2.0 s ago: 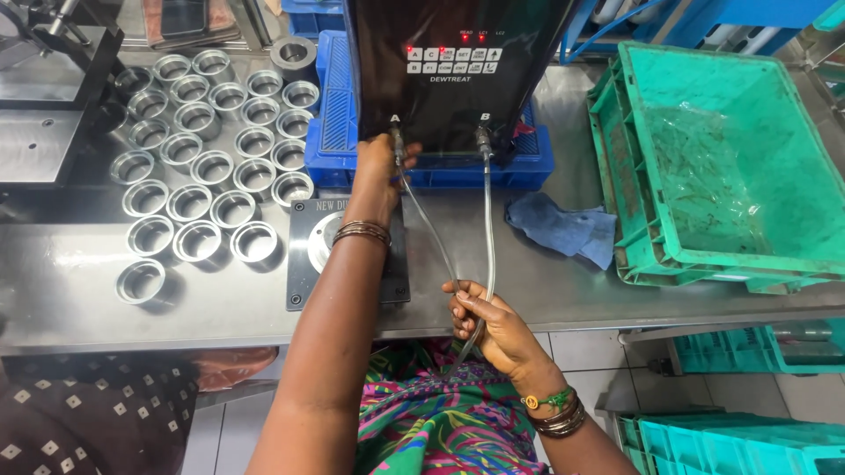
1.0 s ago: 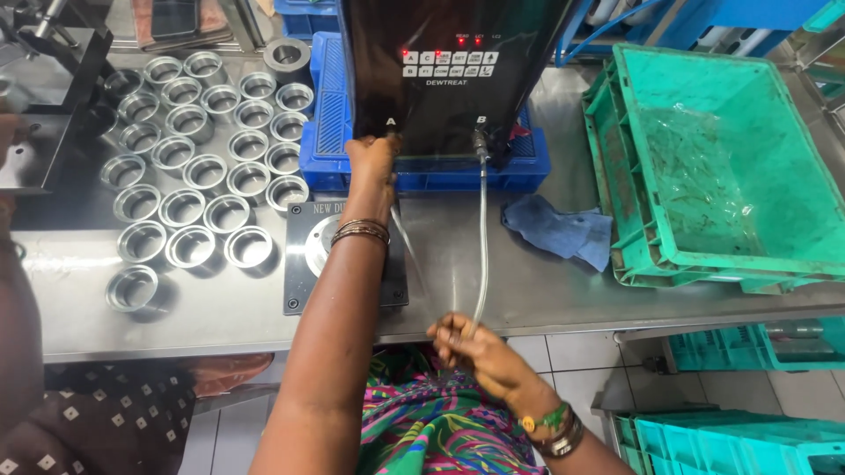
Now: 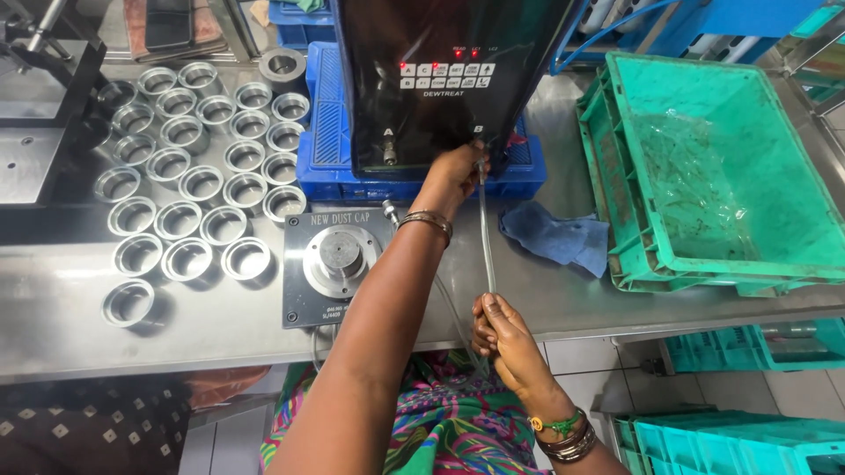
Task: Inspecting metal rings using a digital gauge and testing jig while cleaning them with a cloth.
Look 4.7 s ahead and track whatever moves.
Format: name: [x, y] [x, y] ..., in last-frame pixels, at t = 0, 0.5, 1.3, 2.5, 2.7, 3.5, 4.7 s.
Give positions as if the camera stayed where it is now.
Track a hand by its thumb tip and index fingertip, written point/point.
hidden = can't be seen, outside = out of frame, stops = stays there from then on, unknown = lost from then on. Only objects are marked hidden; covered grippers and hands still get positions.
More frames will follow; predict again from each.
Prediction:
clear air hose with metal connector: [487, 257] [488, 258] [492, 273] [488, 261] [491, 261] [505, 263] [501, 255]
left hand: [483, 141]/[487, 153] [486, 135]/[473, 155] [482, 151]/[491, 164] [491, 149]/[496, 155] [497, 156]/[495, 156] [509, 326]/[518, 321] [508, 326]/[518, 334]
right hand: [491, 295]/[477, 316] [485, 286]/[471, 307] [487, 177]/[482, 195] [493, 267]/[472, 282] [485, 276]/[471, 283] [488, 146]/[488, 157] [498, 140]/[480, 159]

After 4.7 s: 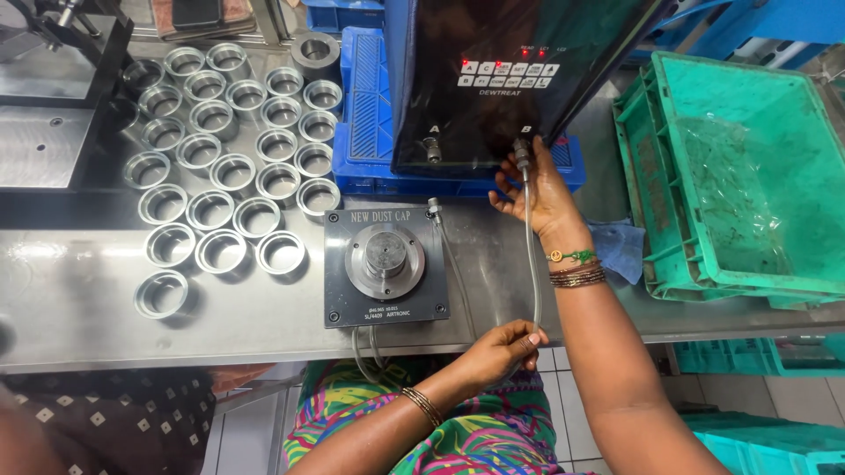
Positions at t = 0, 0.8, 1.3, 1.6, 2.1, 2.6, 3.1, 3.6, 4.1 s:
clear air hose with metal connector: [465, 296] [465, 296] [465, 296] [465, 296] [465, 296] [465, 296] [465, 296] [500, 276] [339, 342]
clear air hose with metal connector: [532, 261] [528, 259] [527, 257] [527, 256] [526, 254] [533, 261] [535, 269] [513, 272] [338, 357]
left hand: [537, 335]/[546, 343] [536, 336]/[543, 343] [535, 334]/[542, 342] [534, 333]/[542, 340] [533, 329]/[541, 338] [531, 328]/[538, 343] [539, 339]/[545, 355] [505, 352]/[480, 363] outside
right hand: [534, 140]/[512, 158] [524, 145]/[512, 160] [522, 149]/[513, 161] [524, 148]/[517, 162] [530, 163]/[508, 178] [544, 158]/[516, 174] [548, 141]/[513, 158] [501, 295]/[487, 294] [493, 404]/[454, 365]

